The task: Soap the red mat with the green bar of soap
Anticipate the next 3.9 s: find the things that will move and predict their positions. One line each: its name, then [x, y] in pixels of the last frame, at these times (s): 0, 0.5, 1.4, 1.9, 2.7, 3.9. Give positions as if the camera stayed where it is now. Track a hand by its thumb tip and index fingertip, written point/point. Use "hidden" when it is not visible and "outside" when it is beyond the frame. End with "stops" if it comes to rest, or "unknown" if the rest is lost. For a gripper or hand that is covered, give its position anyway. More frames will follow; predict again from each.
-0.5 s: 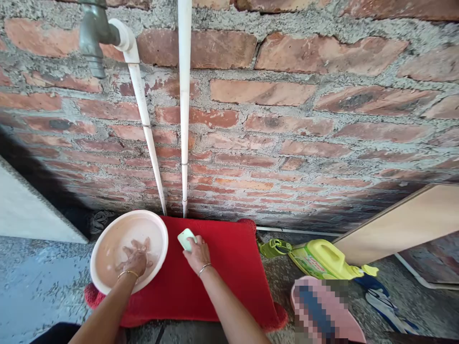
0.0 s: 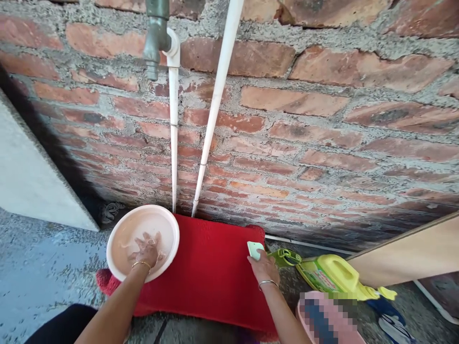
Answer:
pale green bar of soap: [200, 234] [202, 230] [200, 220] [239, 229] [266, 251] [184, 246]

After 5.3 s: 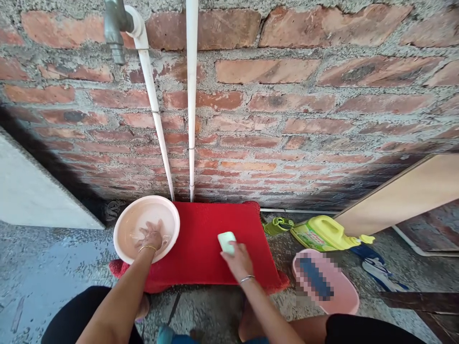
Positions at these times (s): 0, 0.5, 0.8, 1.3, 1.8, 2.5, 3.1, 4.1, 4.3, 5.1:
pale green bar of soap: hidden [230, 250] [222, 255] [205, 266] [220, 274] [275, 283] [191, 245] [280, 259] [217, 237] [271, 235]

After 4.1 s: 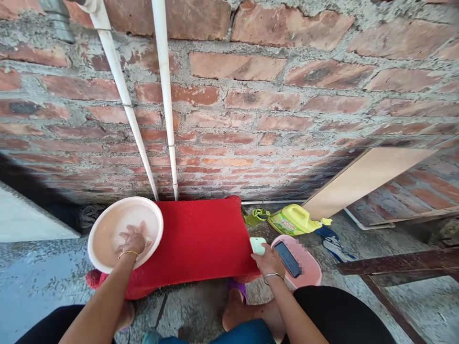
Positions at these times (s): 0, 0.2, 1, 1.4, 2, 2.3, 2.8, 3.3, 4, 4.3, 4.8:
pale green bar of soap: [258, 247] [201, 232] [250, 225] [174, 220] [227, 217] [171, 217] [240, 214] [167, 207] [219, 208] [168, 217] [228, 211]
right hand: [251, 251]/[254, 242] [199, 244]/[201, 231] [243, 228]/[248, 223] [173, 232]/[175, 221] [222, 220]/[226, 216] [173, 226]/[173, 218] [231, 216]/[237, 213] [169, 215]/[168, 209] [214, 213]/[218, 208] [166, 227]/[167, 220] [227, 218]/[228, 211]

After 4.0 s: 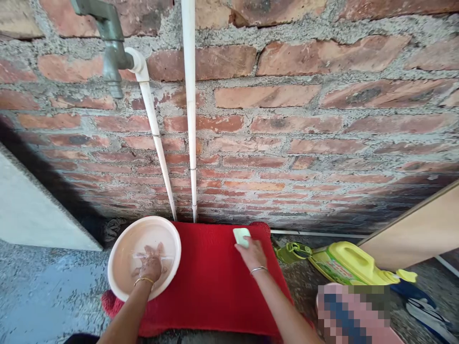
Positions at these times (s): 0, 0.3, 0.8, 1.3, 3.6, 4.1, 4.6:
pale green bar of soap: [242, 238] [185, 243] [254, 243] [215, 254] [281, 308] [215, 318] [306, 332]
right hand: [237, 244]/[241, 238] [182, 254]/[184, 246] [253, 253]/[254, 243] [211, 263]/[215, 255] [283, 328]/[282, 311] [223, 341]/[221, 315] [296, 343]/[300, 330]

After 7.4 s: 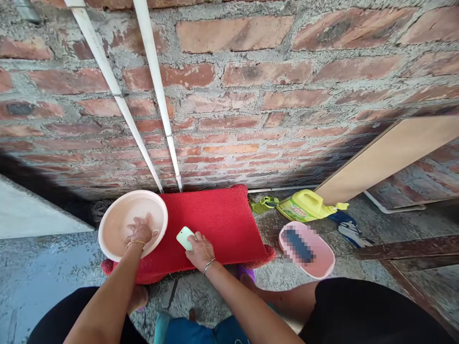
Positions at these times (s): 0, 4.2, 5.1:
pale green bar of soap: [186, 239] [256, 207] [227, 206]
right hand: [190, 251]/[190, 241] [244, 210]/[249, 206] [227, 215]/[227, 207]

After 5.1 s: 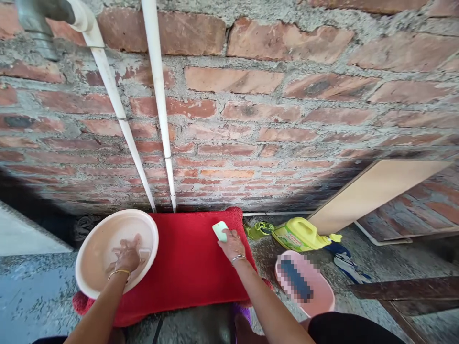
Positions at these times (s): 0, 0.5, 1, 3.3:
pale green bar of soap: [221, 231] [255, 247] [231, 243] [245, 275]
right hand: [220, 241]/[221, 232] [256, 245]/[254, 244] [226, 251]/[230, 244] [240, 287]/[245, 281]

